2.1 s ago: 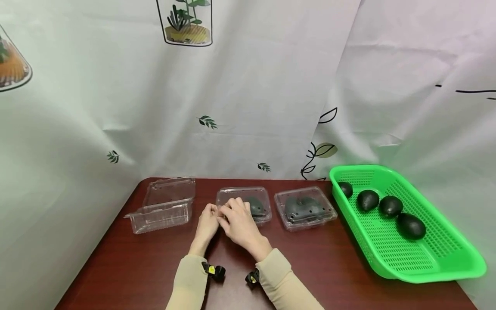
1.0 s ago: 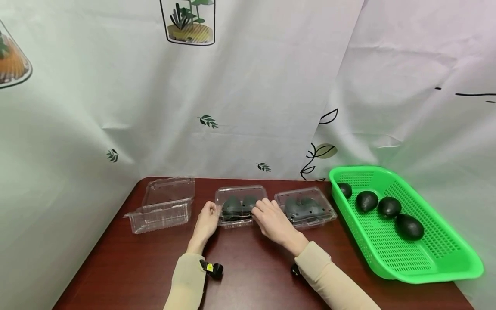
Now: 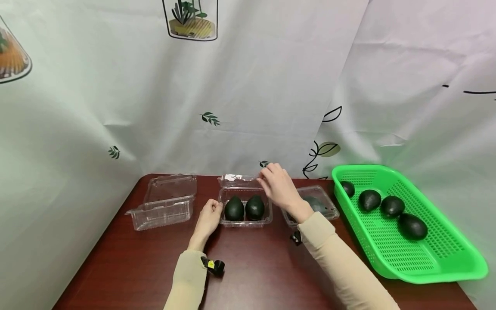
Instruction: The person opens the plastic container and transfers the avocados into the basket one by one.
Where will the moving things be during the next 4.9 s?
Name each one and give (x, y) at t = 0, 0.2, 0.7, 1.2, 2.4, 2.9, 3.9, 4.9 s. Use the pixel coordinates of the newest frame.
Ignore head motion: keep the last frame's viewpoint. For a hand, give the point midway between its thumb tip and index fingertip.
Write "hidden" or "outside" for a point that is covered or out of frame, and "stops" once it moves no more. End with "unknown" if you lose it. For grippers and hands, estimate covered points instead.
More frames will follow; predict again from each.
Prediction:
right hand: (255, 181) (256, 173) (253, 160) (257, 154) (244, 171) (230, 199) (221, 208) (222, 205)

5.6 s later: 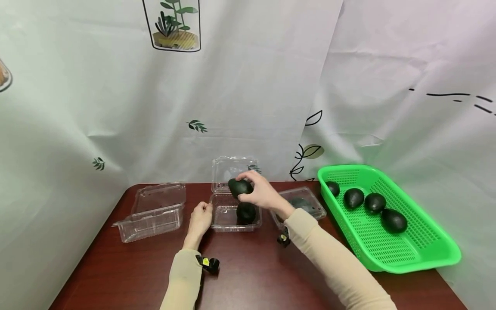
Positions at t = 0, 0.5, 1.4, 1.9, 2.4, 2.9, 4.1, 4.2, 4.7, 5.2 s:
dark green avocado: (240, 188) (282, 174) (348, 194) (348, 204) (344, 203) (343, 203) (349, 206) stops
right hand: (234, 190) (277, 173) (344, 194) (343, 205) (339, 206) (340, 205) (281, 189) (270, 192) (242, 200) (232, 208)

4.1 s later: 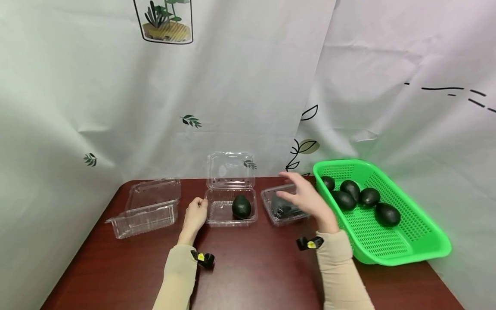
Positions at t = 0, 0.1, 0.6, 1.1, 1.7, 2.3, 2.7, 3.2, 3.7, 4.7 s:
dark green avocado: (241, 207) (241, 207) (241, 207) (235, 208) (229, 210) (230, 201) (240, 190) (277, 174) (321, 173) (371, 202)
right hand: (276, 185) (265, 188) (237, 196) (227, 204) (219, 209) (221, 198) (233, 188) (270, 171) (316, 169) (368, 203)

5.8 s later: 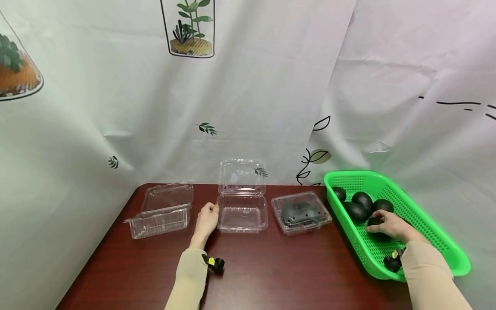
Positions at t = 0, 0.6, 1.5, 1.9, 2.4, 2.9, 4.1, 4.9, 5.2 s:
clear plastic clamshell container: (242, 202) (242, 203) (232, 203) stops
left hand: (213, 210) (212, 210) (201, 211) (201, 204) (223, 197) (267, 211) (275, 218) stops
right hand: (370, 224) (374, 212) (332, 192) (307, 200) (295, 212) (285, 223) (281, 232) (281, 227) (280, 227)

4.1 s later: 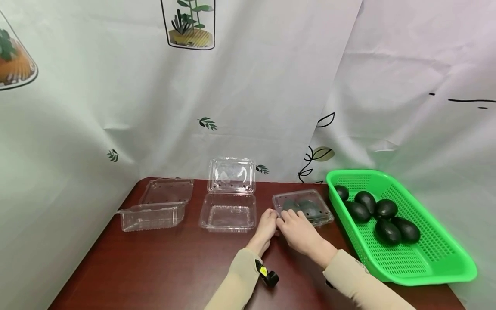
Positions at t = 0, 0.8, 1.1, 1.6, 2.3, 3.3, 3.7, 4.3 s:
right hand: (280, 230) (280, 226) (280, 225) (279, 218) (308, 228) (320, 208) (317, 191) (306, 169)

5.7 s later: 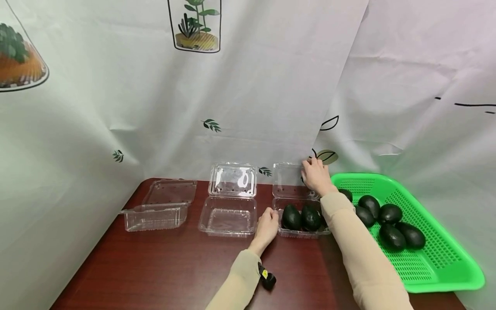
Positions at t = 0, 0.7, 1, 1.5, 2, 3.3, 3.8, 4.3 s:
dark green avocado: (291, 218) (291, 218) (291, 218) (291, 216) (288, 216) (291, 205) (311, 195) (356, 193)
right hand: (301, 168) (298, 184) (296, 197) (288, 208) (282, 213) (285, 204) (306, 193) (351, 190)

